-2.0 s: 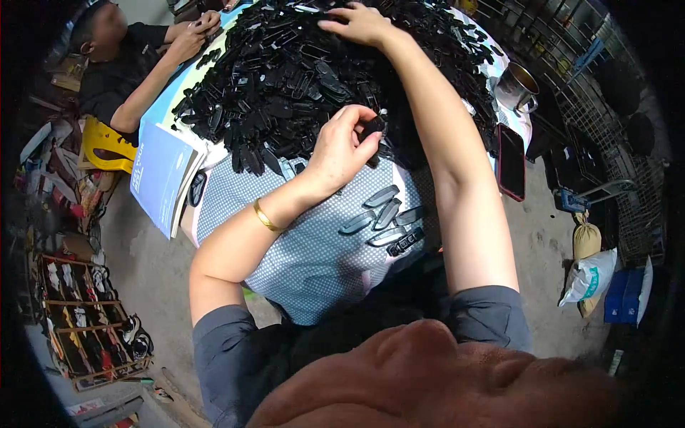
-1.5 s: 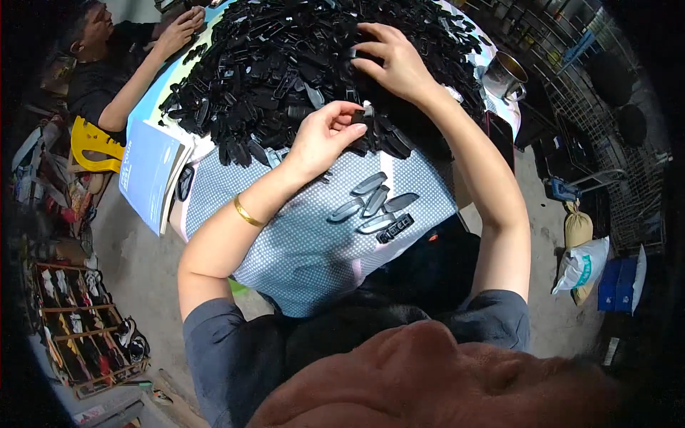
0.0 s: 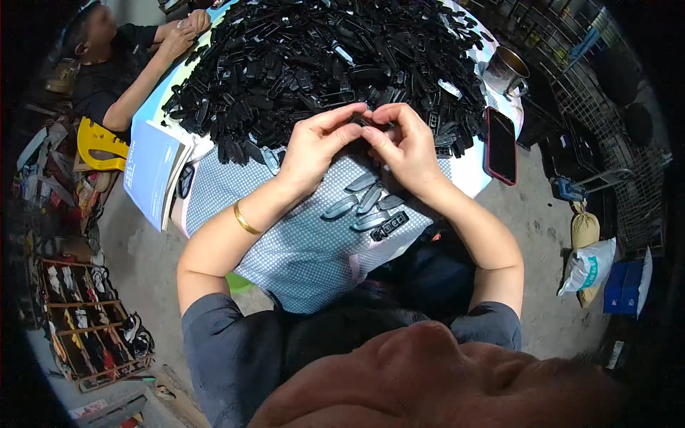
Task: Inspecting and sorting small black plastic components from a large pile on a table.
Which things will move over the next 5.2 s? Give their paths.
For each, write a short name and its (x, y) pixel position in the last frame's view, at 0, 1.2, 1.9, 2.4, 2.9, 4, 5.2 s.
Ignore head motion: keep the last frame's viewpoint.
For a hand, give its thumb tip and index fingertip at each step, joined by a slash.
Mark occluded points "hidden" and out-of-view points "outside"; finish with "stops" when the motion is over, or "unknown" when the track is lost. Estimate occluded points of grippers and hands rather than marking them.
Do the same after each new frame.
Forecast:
black oval plastic cover: (361, 120) (400, 287) (396, 214) (391, 170) (371, 153) (384, 276) hidden
left hand: (356, 128)/(362, 109) (368, 197)/(374, 122) (359, 155)/(361, 137) (348, 162)/(356, 141) (377, 163)/(384, 138) (375, 259)/(396, 230) (360, 302)/(385, 292)
right hand: (364, 130)/(374, 121) (396, 263)/(376, 242) (414, 296)/(418, 279) (395, 189)/(390, 164) (375, 158)/(367, 142) (396, 252)/(388, 237) (390, 279)/(384, 266)

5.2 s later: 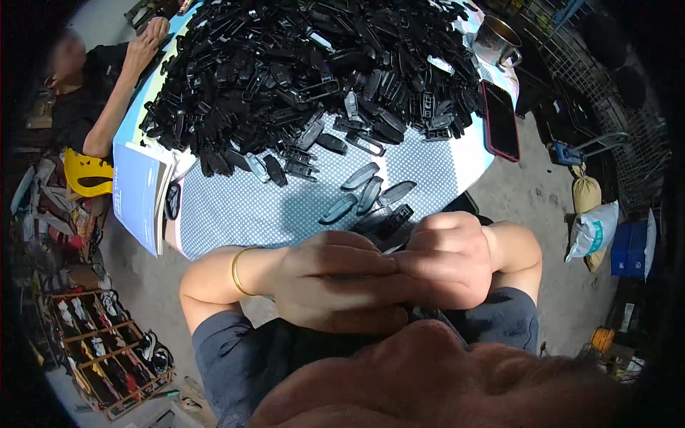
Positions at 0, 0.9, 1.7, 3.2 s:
black ribbed plastic clip: (394, 221) (394, 221) (401, 115) (358, 144)
left hand: (370, 314)/(395, 304) (338, 157)/(340, 140) (345, 132)/(343, 105) (346, 141)/(360, 125)
right hand: (399, 286)/(392, 274) (383, 189)/(364, 172) (389, 133)/(383, 104) (355, 163)/(359, 140)

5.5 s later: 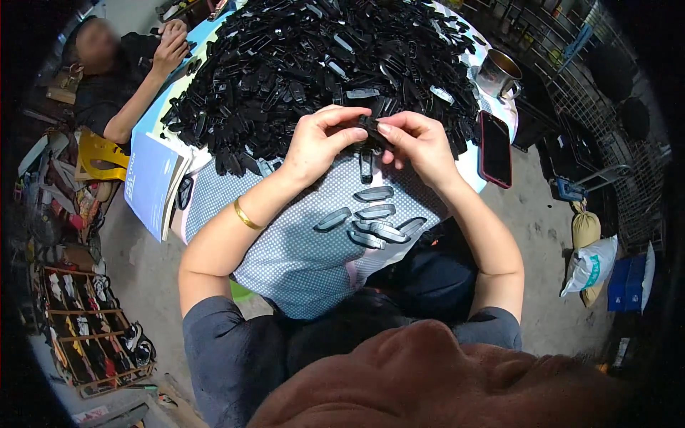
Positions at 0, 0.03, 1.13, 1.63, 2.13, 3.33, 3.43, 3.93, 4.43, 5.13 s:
black ribbed plastic clip: (371, 131) (371, 130) (377, 138) (369, 144) (343, 205) stops
black oval plastic cover: hidden hidden hidden hidden hidden (367, 132) (367, 129) (373, 140) (369, 146) (356, 187)
left hand: (359, 134)/(365, 115) (359, 134)/(366, 114) (362, 137)/(377, 121) (366, 149)/(378, 125) (363, 185)/(352, 176) (364, 146)/(371, 122) (365, 145)/(371, 121) (360, 131)/(374, 118) (360, 140)/(372, 131) (357, 149)/(368, 133)
right hand: (379, 127)/(374, 126) (380, 128)/(375, 128) (376, 152)/(362, 147) (369, 154)/(367, 131) (369, 176)/(380, 162) (379, 135)/(373, 134) (377, 134)/(375, 130) (364, 157)/(371, 152) (360, 161)/(376, 159) (369, 85)/(363, 75)

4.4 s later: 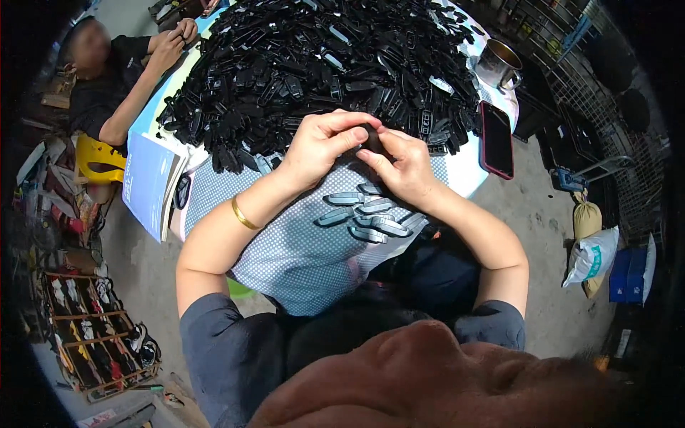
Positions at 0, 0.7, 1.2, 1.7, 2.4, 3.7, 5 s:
black oval plastic cover: (369, 139) (353, 181) stops
black slotted plastic clip: hidden hidden (380, 54) (359, 103) (355, 105) (362, 194) (362, 194)
left hand: (360, 133)/(372, 124) (357, 142)/(368, 125) (356, 139)/(355, 119) (348, 109)/(345, 86) (348, 107)/(355, 85) (354, 133)/(353, 128) (362, 129)/(368, 105)
right hand: (360, 154)/(377, 151) (368, 76)/(361, 67) (377, 64)/(383, 58) (363, 117)/(362, 94) (351, 131)/(355, 109) (370, 144)/(361, 130) (382, 120)/(376, 110)

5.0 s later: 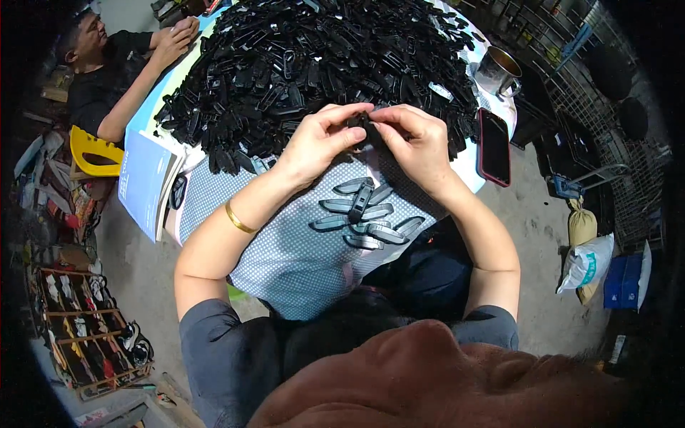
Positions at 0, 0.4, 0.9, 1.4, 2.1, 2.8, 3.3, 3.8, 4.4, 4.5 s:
black oval plastic clip: (364, 125) (360, 117) (358, 121) (362, 130) (367, 205) stops
black oval plastic clip: hidden hidden hidden hidden hidden (359, 116) (363, 123) (360, 120) (358, 130) (358, 131)
left hand: (359, 134)/(365, 110) (358, 130)/(358, 109) (342, 110)/(355, 98) (357, 131)/(366, 115) (344, 136)/(358, 114) (360, 131)/(346, 116) (361, 135)/(363, 111) (358, 133)/(360, 113) (344, 116)/(360, 107) (345, 116)/(360, 107)
right hand: (379, 125)/(373, 115) (374, 134)/(366, 120) (350, 143)/(354, 137) (371, 138)/(370, 122) (358, 146)/(370, 121) (376, 114)/(376, 106) (377, 123)/(374, 112) (373, 131)/(369, 116) (350, 151)/(361, 144) (349, 151)/(360, 144)

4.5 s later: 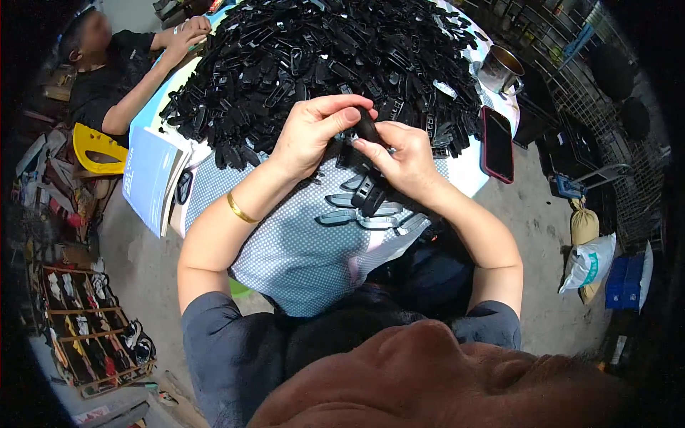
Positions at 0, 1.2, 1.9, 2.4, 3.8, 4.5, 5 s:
black oval plastic clip: (366, 126) (393, 175) stops
black oval plastic clip: hidden (362, 159) (362, 105) (363, 113) (371, 181) stops
black oval plastic clip: hidden hidden hidden hidden (380, 108) (371, 110) (366, 104)
left hand: (353, 112)/(367, 103) (358, 169)/(368, 153) (356, 115)/(355, 98) (350, 108)/(359, 94) (362, 127)/(363, 121) (356, 112)/(367, 96) (353, 103)/(361, 87)
right hand: (356, 146)/(368, 140) (385, 82)/(395, 77) (370, 121)/(371, 105) (357, 128)/(365, 112) (389, 107)/(383, 96) (381, 103)/(373, 100) (366, 111)/(370, 103)

